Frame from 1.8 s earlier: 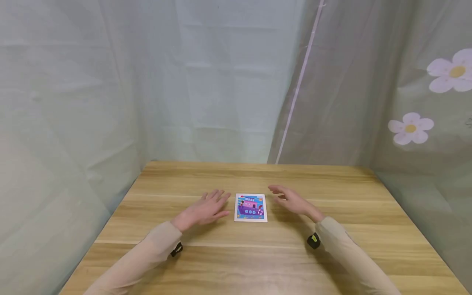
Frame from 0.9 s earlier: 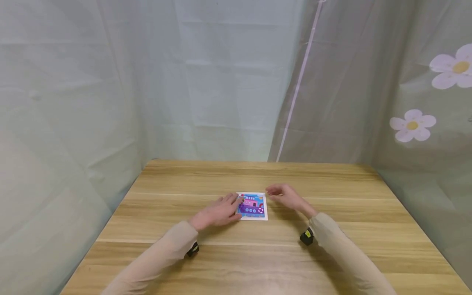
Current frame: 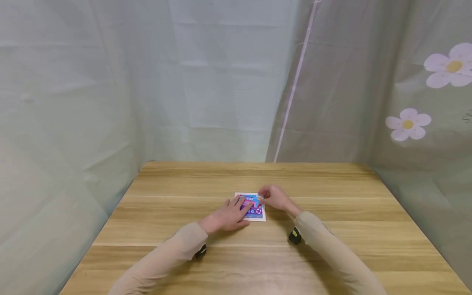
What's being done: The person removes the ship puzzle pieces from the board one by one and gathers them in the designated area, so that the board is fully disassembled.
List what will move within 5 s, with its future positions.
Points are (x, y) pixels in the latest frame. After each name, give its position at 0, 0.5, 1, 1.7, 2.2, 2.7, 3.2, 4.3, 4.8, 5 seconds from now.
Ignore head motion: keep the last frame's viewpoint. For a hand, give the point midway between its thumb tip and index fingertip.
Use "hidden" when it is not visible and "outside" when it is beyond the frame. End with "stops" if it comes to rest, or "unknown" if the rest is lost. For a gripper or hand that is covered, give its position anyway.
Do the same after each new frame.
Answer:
light blue sky puzzle piece: (257, 198) (257, 198) (257, 198) (257, 198) (258, 198) (257, 198) (258, 198) (271, 193) (275, 193) (275, 194)
right hand: (251, 199) (251, 200) (250, 201) (250, 200) (251, 200) (251, 197) (252, 197) (265, 189) (269, 190) (269, 191)

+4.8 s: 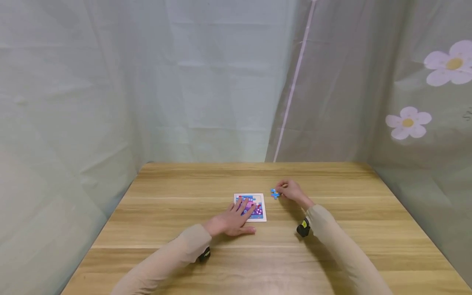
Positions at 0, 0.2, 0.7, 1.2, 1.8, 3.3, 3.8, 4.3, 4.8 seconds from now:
right hand: (268, 190) (268, 191) (268, 191) (268, 190) (266, 187) (251, 195) (248, 196) stops

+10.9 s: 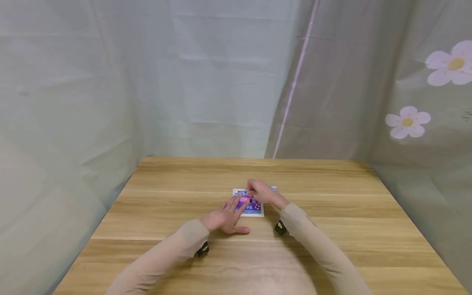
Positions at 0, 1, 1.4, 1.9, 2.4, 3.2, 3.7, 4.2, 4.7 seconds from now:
blue puzzle piece with ship windows: (246, 193) (247, 192) (247, 193) (247, 192) (257, 185) (266, 188) (274, 187) (282, 189) (287, 188)
right hand: (240, 193) (239, 193) (239, 197) (241, 193) (250, 184) (260, 185) (270, 184) (277, 186) (283, 186)

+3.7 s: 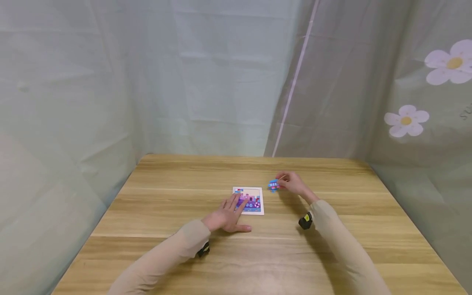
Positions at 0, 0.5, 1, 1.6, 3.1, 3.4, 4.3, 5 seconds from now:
blue puzzle piece with ship windows: (274, 184) (281, 187) (286, 186) (285, 186) hidden hidden (286, 187) (286, 187)
right hand: (269, 182) (277, 184) (282, 184) (280, 186) (260, 185) (255, 186) (240, 189) (236, 194)

